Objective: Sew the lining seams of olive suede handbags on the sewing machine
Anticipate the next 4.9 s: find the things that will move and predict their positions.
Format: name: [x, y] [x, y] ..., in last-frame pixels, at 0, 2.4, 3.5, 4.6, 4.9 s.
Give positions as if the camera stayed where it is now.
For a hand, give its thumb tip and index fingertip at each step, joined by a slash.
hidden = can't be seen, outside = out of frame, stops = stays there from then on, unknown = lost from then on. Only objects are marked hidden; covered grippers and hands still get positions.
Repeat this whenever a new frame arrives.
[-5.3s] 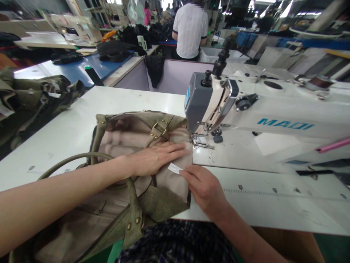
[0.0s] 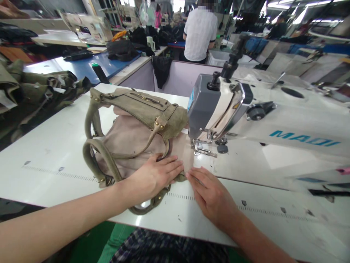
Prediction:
olive suede handbag with beige lining: [141, 140] [95, 172] [64, 198] [82, 206] [79, 204]
left hand: [175, 178]/[183, 168] [75, 222]/[94, 179] [95, 110]/[91, 109] [158, 148]/[161, 140] [146, 150]/[152, 150]

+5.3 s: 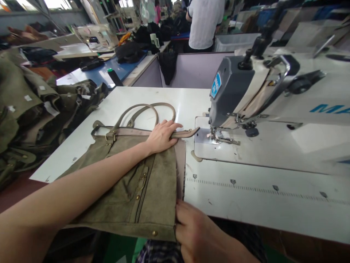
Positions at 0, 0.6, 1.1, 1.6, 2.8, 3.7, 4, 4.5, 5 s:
olive suede handbag with beige lining: [125, 183] [128, 182] [129, 182] [128, 183] [165, 162] [162, 166] [168, 153] [166, 153] [149, 170]
left hand: [175, 138]/[180, 128] [184, 142]/[177, 133] stops
right hand: [179, 241]/[165, 236] [189, 202]/[181, 196] [183, 198]/[177, 202] [180, 207]/[174, 212] [216, 179]/[210, 187] [223, 184]/[211, 189] [219, 180]/[206, 183] [213, 194]/[203, 197] [219, 206]/[199, 193]

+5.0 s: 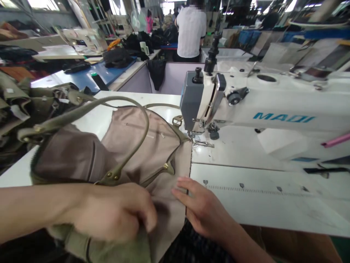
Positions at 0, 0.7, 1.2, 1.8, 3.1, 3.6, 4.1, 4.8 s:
olive suede handbag with beige lining: [118, 175] [130, 180] [130, 179] [139, 171] [147, 149] [144, 136] [130, 175] [130, 179]
left hand: [155, 210]/[146, 221] [150, 216]/[166, 219] [154, 213]/[159, 224] [162, 186]/[187, 170] [181, 171]/[187, 164] [177, 148]/[172, 148] unknown
right hand: [190, 207]/[171, 196] [200, 207]/[190, 200] [191, 202]/[185, 197] [192, 204]/[181, 201] [193, 182]/[182, 179] [192, 162]/[183, 160] [187, 169]/[178, 169] [180, 195]/[170, 192]

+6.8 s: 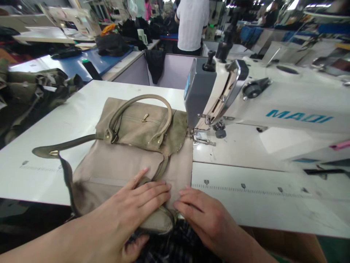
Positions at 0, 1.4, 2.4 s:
olive suede handbag with beige lining: [134, 161] [143, 139] [148, 116]
left hand: [146, 229]/[172, 196] [169, 177]/[184, 172] [171, 139]/[186, 135]
right hand: [186, 209]/[174, 208] [196, 181]/[183, 174] [197, 159]/[188, 147]

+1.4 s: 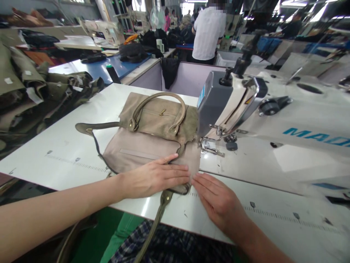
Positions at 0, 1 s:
olive suede handbag with beige lining: [153, 142] [159, 121]
left hand: [175, 184]/[189, 180] [179, 145]/[194, 142]
right hand: [202, 191]/[188, 182] [204, 169]/[195, 155]

